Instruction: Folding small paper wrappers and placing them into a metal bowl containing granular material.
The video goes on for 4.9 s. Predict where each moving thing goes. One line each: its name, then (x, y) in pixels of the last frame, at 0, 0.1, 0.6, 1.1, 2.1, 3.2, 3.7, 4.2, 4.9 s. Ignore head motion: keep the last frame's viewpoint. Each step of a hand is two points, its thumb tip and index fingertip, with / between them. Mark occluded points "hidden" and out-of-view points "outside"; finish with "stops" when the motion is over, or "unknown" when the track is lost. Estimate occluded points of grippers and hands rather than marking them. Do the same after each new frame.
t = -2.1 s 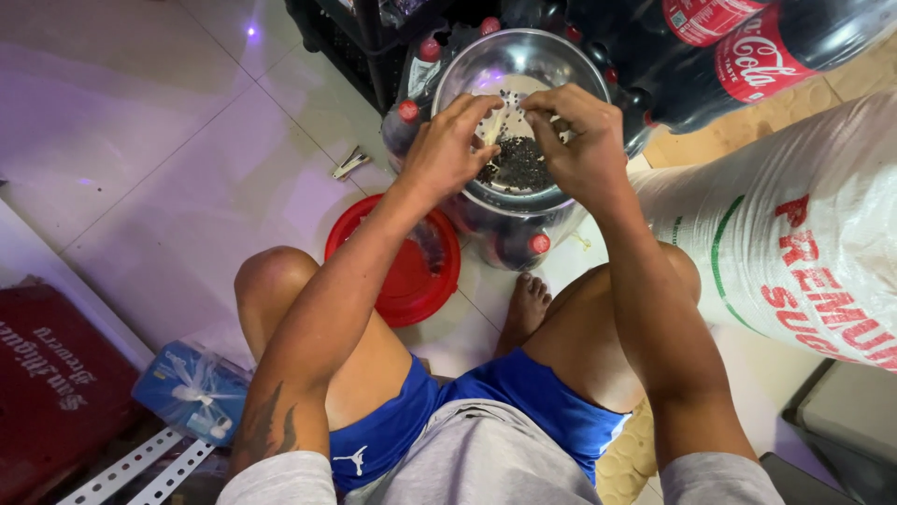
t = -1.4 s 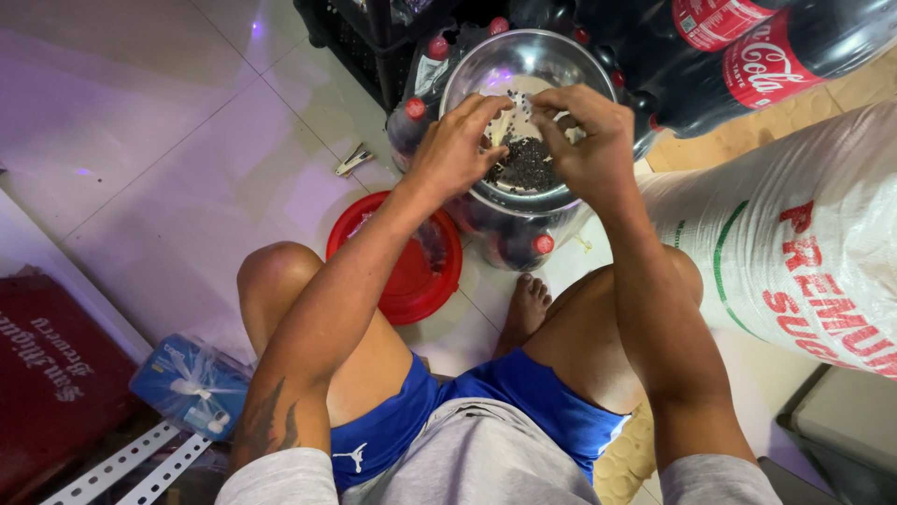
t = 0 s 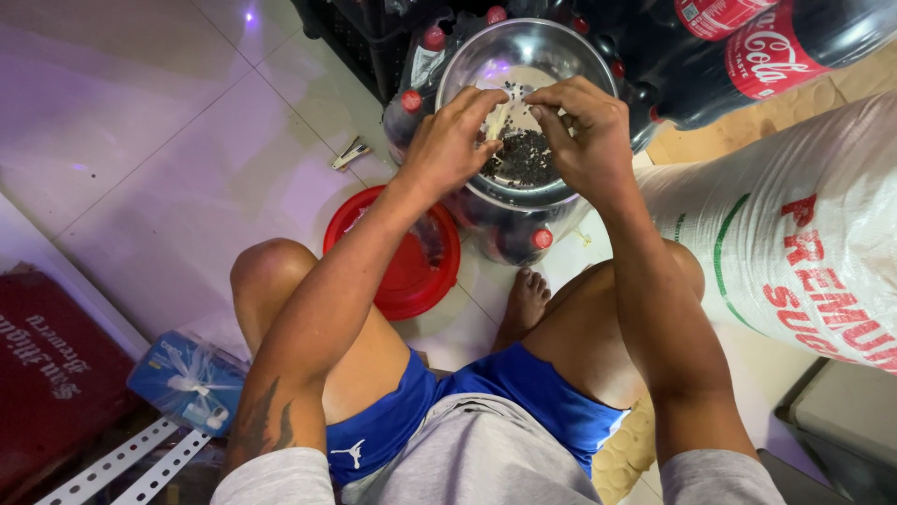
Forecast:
right hand: (536, 113)/(526, 101) (534, 112)/(527, 99) (547, 147)/(548, 133) (545, 183)/(549, 168) (551, 114)/(543, 91) (524, 117)/(524, 102) (542, 98)/(538, 88) (528, 155)/(518, 145) (530, 116)/(534, 107)

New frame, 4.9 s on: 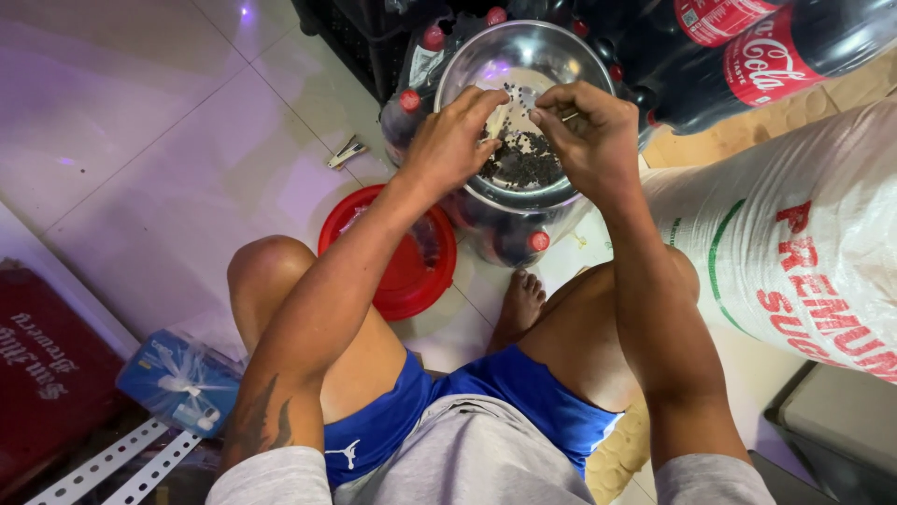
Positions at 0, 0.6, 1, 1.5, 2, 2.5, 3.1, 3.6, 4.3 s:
left hand: (489, 141)/(504, 94) (489, 139)/(505, 93) (490, 140)/(504, 96) (492, 141)/(507, 96) (493, 144)/(509, 98) (494, 144)/(510, 99) (498, 145)/(513, 98) (490, 132)/(508, 87) (475, 124)/(483, 74)
right hand: (533, 115)/(538, 107) (528, 112)/(543, 109) (525, 109)/(546, 117) (529, 108)/(543, 113) (527, 105)/(546, 120) (536, 97)/(541, 118) (530, 109)/(531, 107) (546, 91)/(546, 89) (527, 118)/(517, 101)

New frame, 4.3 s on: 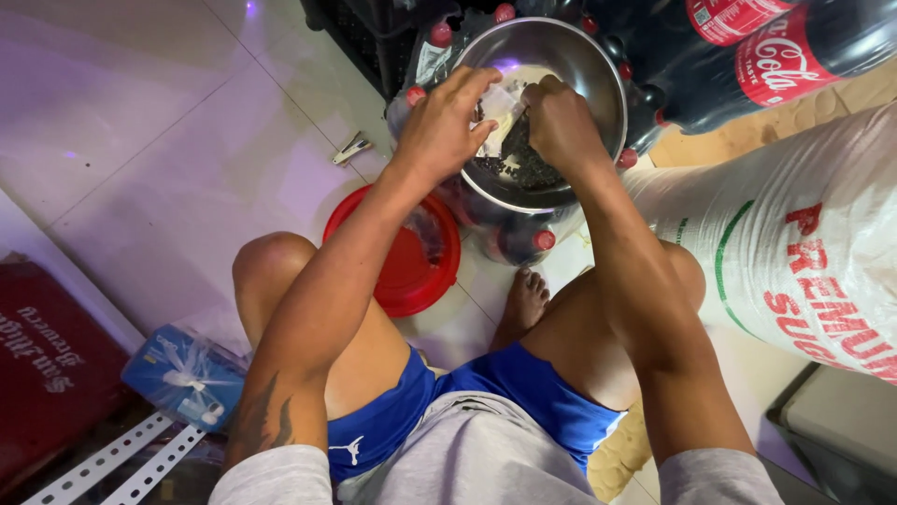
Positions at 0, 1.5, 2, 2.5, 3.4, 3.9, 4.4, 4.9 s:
folded pale paper wrapper: (496, 119) (502, 118) (505, 117) (502, 115) (434, 130) stops
small clear plastic packet: hidden (530, 93) (532, 90) (499, 111) hidden hidden hidden hidden
left hand: (486, 124)/(496, 74) (495, 137)/(512, 88) (494, 134)/(514, 83) (500, 125)/(503, 120) (383, 236)/(388, 228) (401, 255)/(406, 250) (395, 257)/(398, 248) (389, 254)/(391, 239)
right hand: (537, 119)/(527, 101) (554, 106)/(544, 79) (544, 105)/(553, 69) (529, 127)/(522, 84) (537, 99)/(549, 102) (518, 125)/(526, 117) (535, 108)/(537, 101) (478, 158)/(463, 122)

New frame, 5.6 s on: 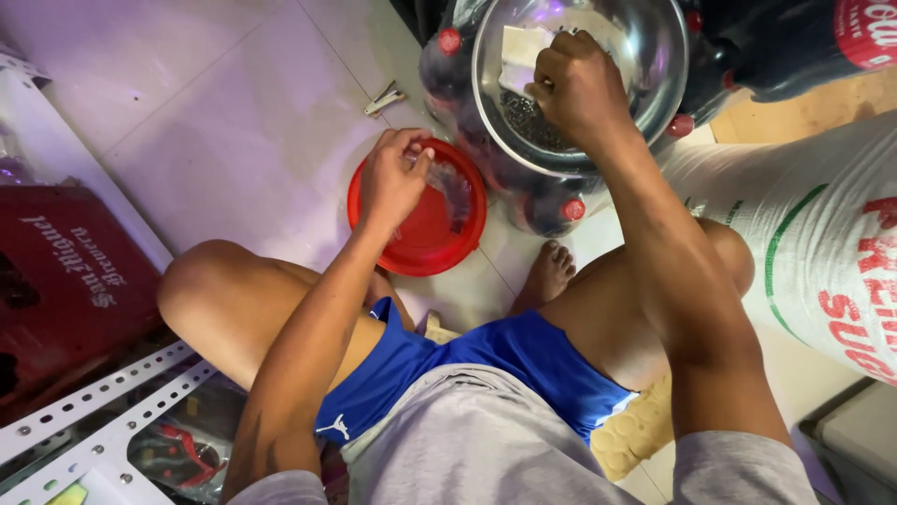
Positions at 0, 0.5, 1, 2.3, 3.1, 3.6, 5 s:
folded pale paper wrapper: (521, 59) (521, 59) (521, 59) (560, 50) (600, 44) (600, 47) (594, 54)
small clear plastic packet: (418, 150) (429, 112) (541, 49) hidden hidden (542, 46) (532, 35)
left hand: (426, 156)/(427, 138) (432, 121)/(438, 98) (536, 64)/(545, 39) (498, 84)/(498, 12) (538, 55)/outside (539, 46)/(538, 41) (517, 39)/(519, 34)
right hand: (532, 87)/(543, 80) (557, 59)/(571, 51) (627, 48)/(635, 43) (574, 65)/(571, 51) (627, 31)/(628, 27) (609, 77)/(601, 36) (606, 57)/(609, 33)

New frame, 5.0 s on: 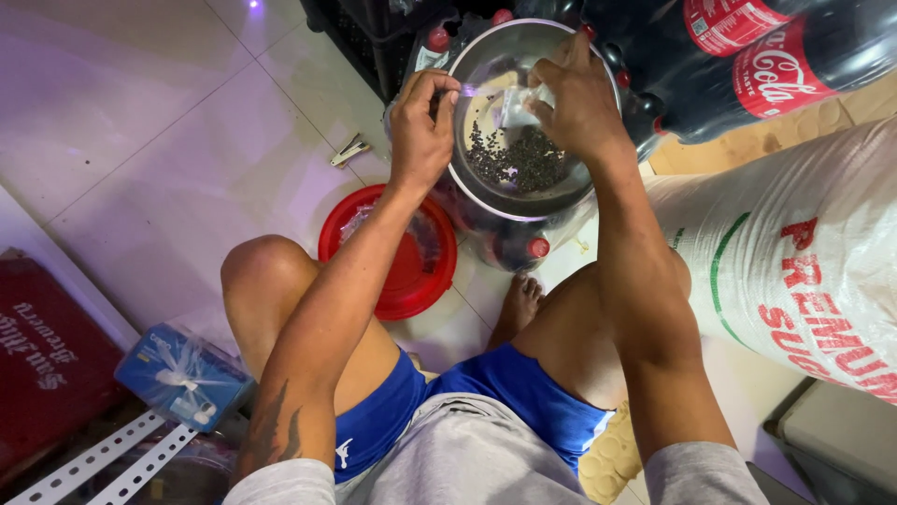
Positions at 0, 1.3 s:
folded pale paper wrapper: (520, 107) (494, 105)
right hand: (536, 106)/(535, 86) (512, 100)/(494, 60)

